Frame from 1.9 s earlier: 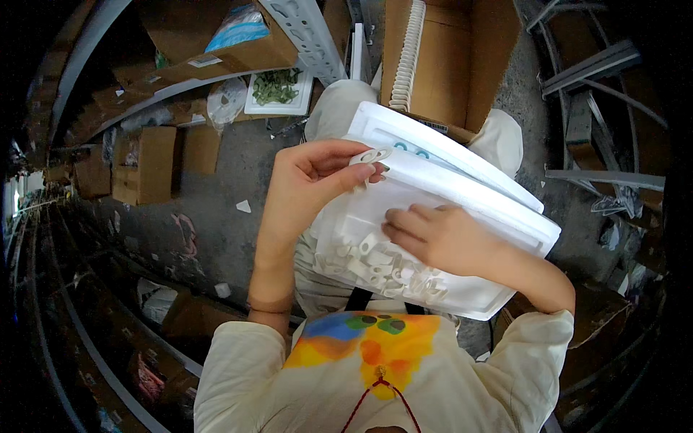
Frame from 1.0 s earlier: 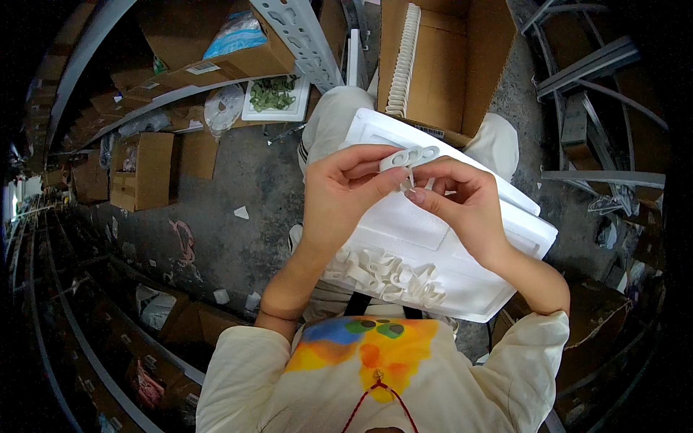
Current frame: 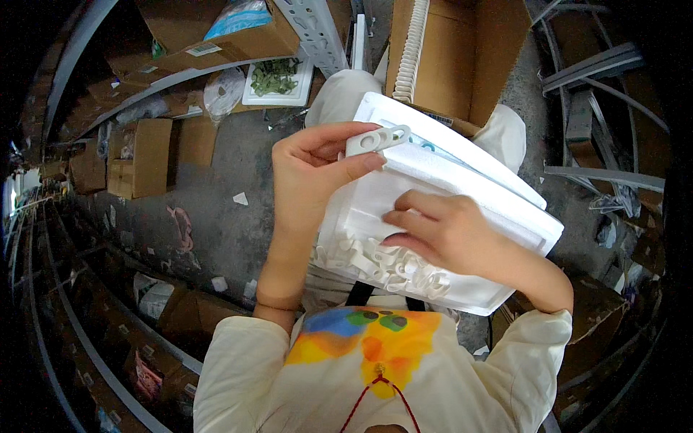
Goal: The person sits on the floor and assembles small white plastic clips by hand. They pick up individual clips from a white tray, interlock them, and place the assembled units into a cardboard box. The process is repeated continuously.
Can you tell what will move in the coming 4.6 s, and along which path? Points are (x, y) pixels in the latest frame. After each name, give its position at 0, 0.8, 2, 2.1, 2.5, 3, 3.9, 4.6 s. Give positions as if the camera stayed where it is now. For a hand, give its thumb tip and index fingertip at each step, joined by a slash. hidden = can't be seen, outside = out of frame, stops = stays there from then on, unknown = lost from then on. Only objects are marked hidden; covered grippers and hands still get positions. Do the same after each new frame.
stack of white plastic clips: (377, 141) (354, 137) (414, 144) (417, 146) (429, 176) (434, 202) (409, 192) (417, 157)
left hand: (376, 163)/(370, 125) (350, 140)/(353, 115) (405, 160)/(402, 128) (406, 163)/(405, 131) (422, 183)/(424, 155) (432, 193)/(436, 184) (429, 208)/(432, 194) (407, 147)/(421, 135)
right hand: (397, 245)/(397, 223) (422, 191)/(417, 168) (422, 164)/(430, 152) (420, 171)/(433, 142) (441, 186)/(440, 138) (449, 201)/(449, 176) (455, 206)/(439, 177) (453, 164)/(441, 138)

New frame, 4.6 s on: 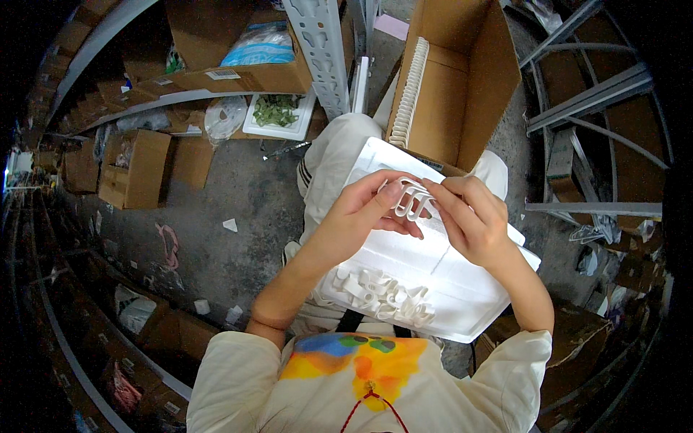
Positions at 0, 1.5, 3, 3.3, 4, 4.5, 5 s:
stack of white plastic clips: (413, 200) (404, 148) (443, 43) (430, 41) (426, 47) stops
left hand: (406, 192)/(416, 181) (385, 129)/(405, 124) (404, 86)/(398, 51) (402, 96)/(400, 60) stops
right hand: (442, 206)/(435, 184) (427, 158)/(423, 133) (447, 54)/(450, 58) (434, 53)/(436, 52) (423, 50)/(429, 51) (427, 49)/(431, 48) (421, 55)/(430, 48)

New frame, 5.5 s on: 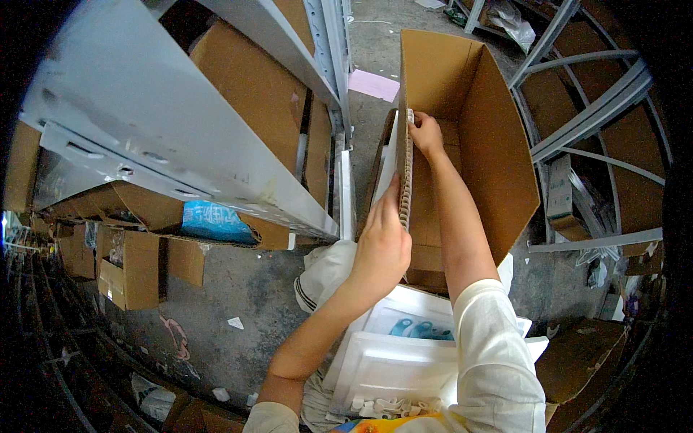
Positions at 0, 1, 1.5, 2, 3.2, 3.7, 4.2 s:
right hand: (406, 122)/(414, 115) (454, 76)/(453, 63) (451, 392)/(453, 385) (397, 415)/(396, 402) (436, 388)/(423, 390) (442, 375)/(432, 380) (443, 376)/(431, 379)

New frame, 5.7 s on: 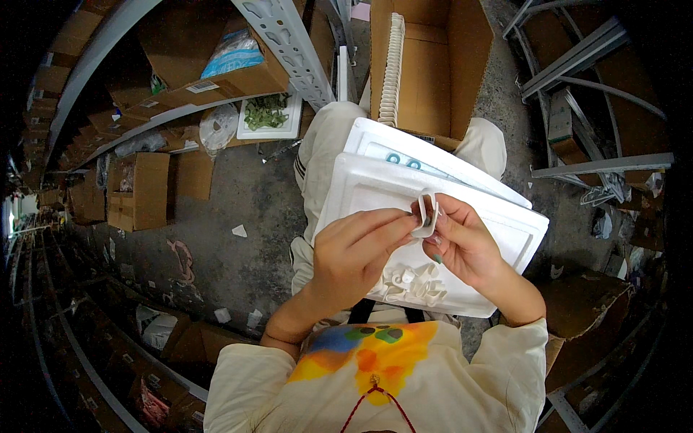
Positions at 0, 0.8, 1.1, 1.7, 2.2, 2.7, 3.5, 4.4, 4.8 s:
interlocked white plastic clips: (426, 214) (427, 213) (425, 221) (420, 216) (421, 227) (395, 216) (393, 188) (406, 256) (410, 257)
left hand: (402, 238)/(410, 221) (408, 237)/(413, 223) (408, 247)/(414, 230) (400, 241)/(406, 226) (405, 241)/(408, 224) (391, 223)/(395, 210) (384, 222)/(383, 200) (387, 246)/(411, 239) (387, 255)/(410, 247)
right hand: (440, 213)/(416, 200) (436, 217)/(418, 202) (434, 218)/(411, 208) (437, 201)/(405, 212) (436, 205)/(410, 213) (424, 246)/(432, 225) (430, 245)/(435, 235) (439, 260)/(436, 251) (437, 261)/(433, 251)

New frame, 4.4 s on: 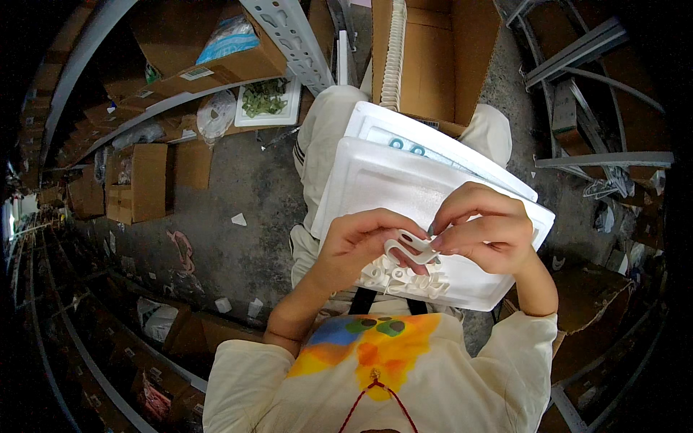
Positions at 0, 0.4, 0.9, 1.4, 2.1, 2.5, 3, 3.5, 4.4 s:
interlocked white plastic clips: (410, 248) (415, 249) (418, 247) (426, 243) (418, 239) (409, 231) (401, 230) (367, 205) (361, 201)
left hand: (390, 237)/(416, 229) (390, 246)/(414, 238) (391, 239)/(410, 238) (402, 239)/(412, 227) (407, 255)/(414, 244) (406, 255)/(409, 246) (407, 249)/(404, 239) (378, 220)/(381, 210) (368, 209)/(376, 198)
right hand: (445, 252)/(442, 243) (442, 253)/(438, 242) (431, 257)/(425, 238) (428, 253)/(425, 227) (422, 254)/(412, 218) (419, 254)/(408, 212) (415, 244)/(393, 193) (414, 225)/(403, 186) (435, 208)/(434, 202)

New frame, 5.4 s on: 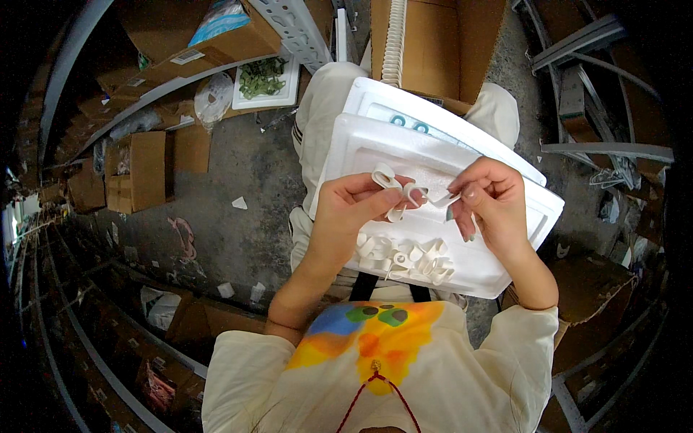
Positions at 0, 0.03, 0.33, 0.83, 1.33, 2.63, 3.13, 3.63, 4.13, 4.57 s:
interlocked white plastic clips: (387, 184) (385, 183) (385, 182) (377, 172) (376, 177) (388, 179) stops
white plastic clip: (431, 196) (432, 192) (421, 178) (411, 181) (405, 192) (427, 176) (415, 183) (408, 183) stops
left hand: (394, 191)/(404, 182) (394, 191)/(404, 182) (393, 192)/(404, 181) (380, 180)/(398, 172) (388, 191)/(396, 174) (400, 193)/(405, 173) stops
right hand: (462, 183)/(451, 186) (465, 181)/(455, 188) (452, 180)/(441, 188) (431, 192)/(420, 196) (418, 208)/(406, 194) (422, 205)/(426, 172) (411, 213)/(418, 186) (411, 214)/(414, 182) (409, 215)/(417, 194) (407, 216)/(414, 195)

